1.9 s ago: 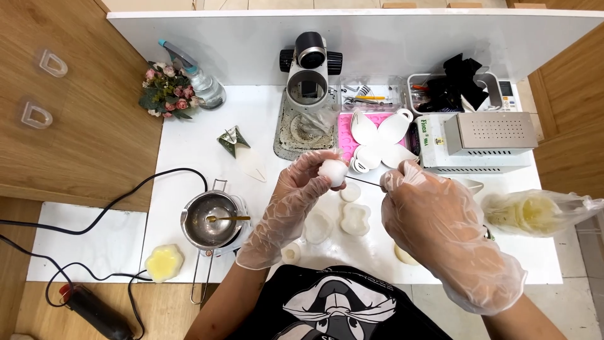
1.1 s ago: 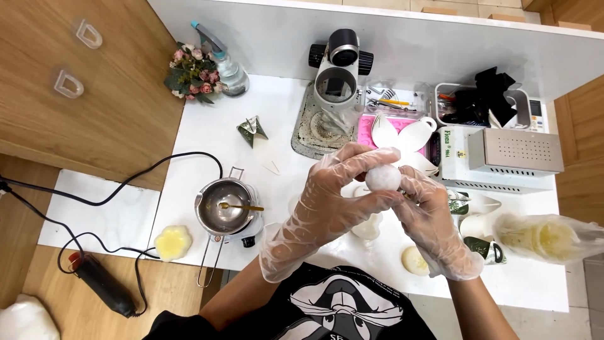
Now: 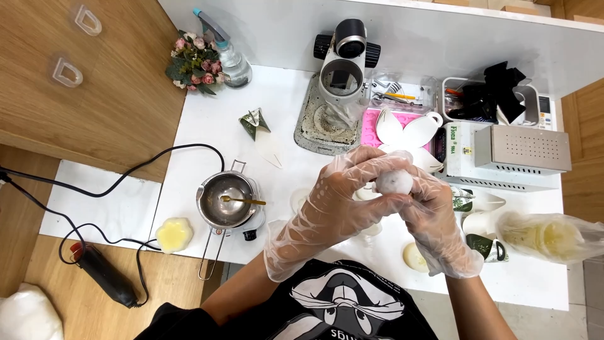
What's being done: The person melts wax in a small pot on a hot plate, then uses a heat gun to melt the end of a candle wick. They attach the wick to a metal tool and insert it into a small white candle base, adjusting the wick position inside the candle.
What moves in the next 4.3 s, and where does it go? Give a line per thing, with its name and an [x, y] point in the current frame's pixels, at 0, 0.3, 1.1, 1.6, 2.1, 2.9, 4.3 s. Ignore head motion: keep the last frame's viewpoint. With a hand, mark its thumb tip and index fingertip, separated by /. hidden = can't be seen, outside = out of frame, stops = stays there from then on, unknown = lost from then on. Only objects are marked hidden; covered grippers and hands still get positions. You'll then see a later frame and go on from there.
small white ball candle: [394, 182] [394, 183] [395, 184] [397, 183] [401, 181] [384, 168] [352, 148]
metal awl with wooden handle: hidden hidden hidden hidden [398, 174] [393, 188] [426, 161]
left hand: [408, 205]/[406, 161] [408, 207]/[407, 162] [407, 205]/[410, 162] [406, 204]/[408, 155] [405, 202]/[408, 154] [388, 190]/[386, 145] [338, 147]/[352, 131]
right hand: [386, 196]/[384, 186] [387, 198]/[386, 186] [386, 200]/[383, 193] [384, 198]/[378, 176] [386, 199]/[382, 174] [378, 190]/[373, 173] [383, 163]/[393, 146]

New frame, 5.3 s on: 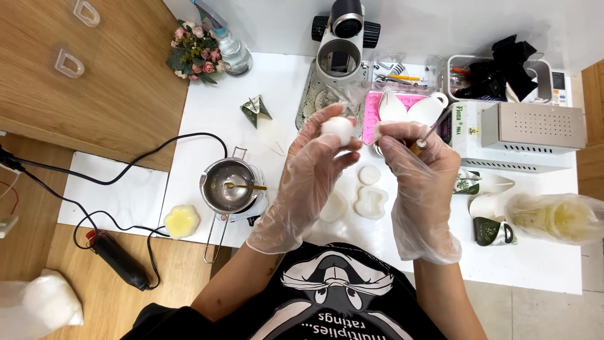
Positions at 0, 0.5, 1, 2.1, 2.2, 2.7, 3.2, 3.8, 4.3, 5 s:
small white ball candle: [337, 131] [334, 147] [330, 146] [338, 140] [340, 141] [345, 143] [344, 143] [346, 143] [336, 153] [328, 150]
metal awl with wooden handle: [420, 144] [410, 153] [393, 160] [390, 165] [388, 168] [387, 169] [386, 166] [393, 165] [408, 158] [405, 160]
candle wick with metal tab: [372, 147] [367, 142] [366, 146] [355, 149] [355, 149] [357, 146] [357, 146] [360, 147] [375, 142] [366, 145]
left hand: [334, 135]/[341, 109] [365, 151]/[359, 125] [363, 151]/[355, 124] [317, 119]/[349, 114] [318, 120]/[349, 113] [329, 129]/[352, 119] [330, 130]/[350, 118] [335, 132]/[353, 121] [366, 148]/[368, 148] [358, 146]/[355, 141]
right hand: [382, 141]/[386, 130] [380, 150]/[378, 141] [377, 154]/[374, 160] [357, 155]/[356, 152] [356, 155]/[354, 153] [356, 153]/[356, 153] [359, 153]/[356, 155] [364, 152]/[363, 155] [379, 149]/[376, 160] [374, 154]/[373, 146]

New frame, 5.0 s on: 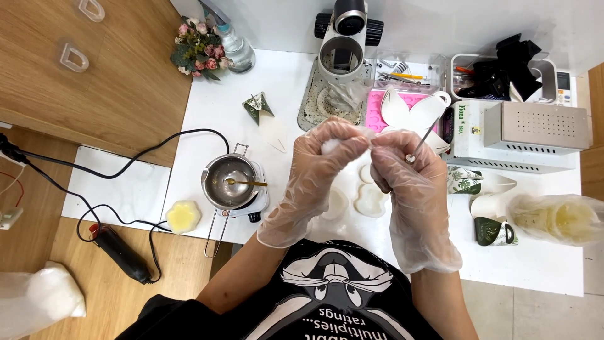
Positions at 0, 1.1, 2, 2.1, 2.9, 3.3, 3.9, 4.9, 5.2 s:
small white ball candle: [331, 147] [346, 133] [365, 151] [368, 153] [374, 158] [387, 162] [385, 159] [379, 152] [367, 156]
metal awl with wooden handle: [410, 159] [381, 171] hidden hidden hidden hidden [381, 152] [378, 145] [366, 148]
candle wick with metal tab: [370, 143] [363, 195] hidden hidden hidden hidden hidden [348, 171] [338, 176]
left hand: [361, 144]/[359, 139] [337, 124]/[348, 106] [380, 171]/[369, 133] [384, 175]/[374, 136] [391, 182]/[381, 139] [377, 165]/[376, 152] [370, 162]/[367, 145] [223, 166]/[223, 165] [227, 180]/[224, 177]
right hand: [377, 152]/[377, 144] [379, 182]/[369, 185] [362, 164]/[358, 170] [362, 164]/[356, 166] [360, 167]/[356, 162] [369, 162]/[366, 166] [369, 160]/[367, 159] [364, 169]/[357, 165] [354, 172]/[345, 169]

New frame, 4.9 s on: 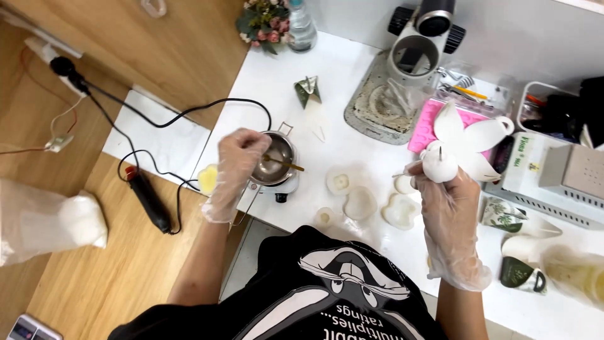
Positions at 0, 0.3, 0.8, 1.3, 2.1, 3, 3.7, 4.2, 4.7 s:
small white ball candle: [440, 163] [426, 164] [436, 185] [444, 187] [453, 190] [387, 127] [405, 145] [408, 147] [414, 152]
metal awl with wooden handle: [441, 155] [427, 156] [437, 178] [445, 181] [450, 185] [484, 188] [489, 184] [482, 183] [470, 185]
candle wick with metal tab: [400, 175] [389, 177] [386, 188] hidden hidden [419, 161] [438, 154] stops
left hand: [268, 141]/[267, 140] [265, 155]/[263, 152] [443, 220]/[446, 156] [444, 218]/[462, 164] [447, 218]/[472, 162] [374, 125]/[396, 109] [394, 147]/[408, 127] [398, 152]/[410, 130] [409, 161]/[416, 134]
right hand: [418, 177]/[411, 171] [407, 178]/[398, 173] [404, 189]/[402, 185] [426, 195]/[409, 183] [423, 195]/[413, 189] [438, 175]/[436, 164] [455, 157]/[459, 153] [446, 160]/[452, 155] [437, 164]/[442, 157]

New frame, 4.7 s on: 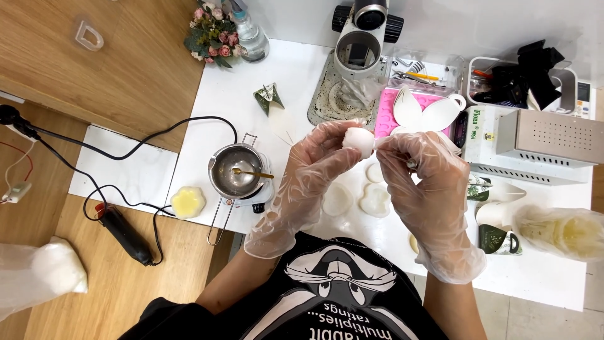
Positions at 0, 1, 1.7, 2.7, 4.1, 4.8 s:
small white ball candle: [359, 143] [353, 140] [337, 136] [370, 162] [376, 170] [326, 125]
metal awl with wooden handle: [412, 165] [433, 164] [395, 170] [389, 177] [393, 187] [422, 173]
candle wick with metal tab: [376, 143] [379, 145] hidden hidden hidden [384, 154]
left hand: [354, 152]/[359, 125] [337, 135]/[359, 118] [318, 135]/[343, 112] [373, 183]/[369, 141] [382, 190]/[380, 149] [305, 124]/[331, 117]
right hand: [380, 150]/[383, 143] [393, 150]/[397, 147] [389, 167]/[390, 164] [367, 181]/[367, 163] [367, 188]/[366, 172] [381, 160]/[378, 150]

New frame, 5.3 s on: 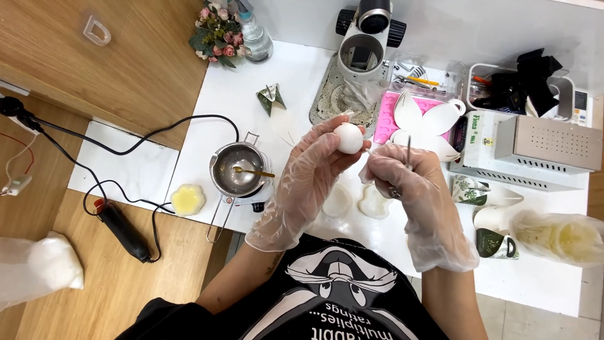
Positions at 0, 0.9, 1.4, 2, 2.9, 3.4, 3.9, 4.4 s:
small white ball candle: [347, 138] [361, 148] [362, 148] [360, 146] [352, 137] [356, 140] [367, 144] [367, 145]
metal awl with wooden handle: [408, 167] [406, 170] [406, 172] [413, 170] [417, 136] [469, 148] [446, 187] [438, 188]
candle wick with metal tab: [370, 154] [383, 188] [383, 190] [377, 145] [361, 167] [363, 169] [372, 175] [376, 176]
left hand: [330, 136]/[346, 117] [352, 153]/[357, 128] [355, 154]/[357, 128] [351, 148]/[355, 130] [346, 143]/[352, 114] [340, 137]/[356, 115] [351, 141]/[366, 120] [353, 144]/[366, 121]
right hand: [375, 161]/[370, 178] [381, 164]/[373, 177] [373, 162]/[373, 171] [380, 157]/[382, 158] [403, 149]/[441, 92] [456, 177]/[455, 124] [428, 176]/[417, 178] [413, 172]/[403, 176]

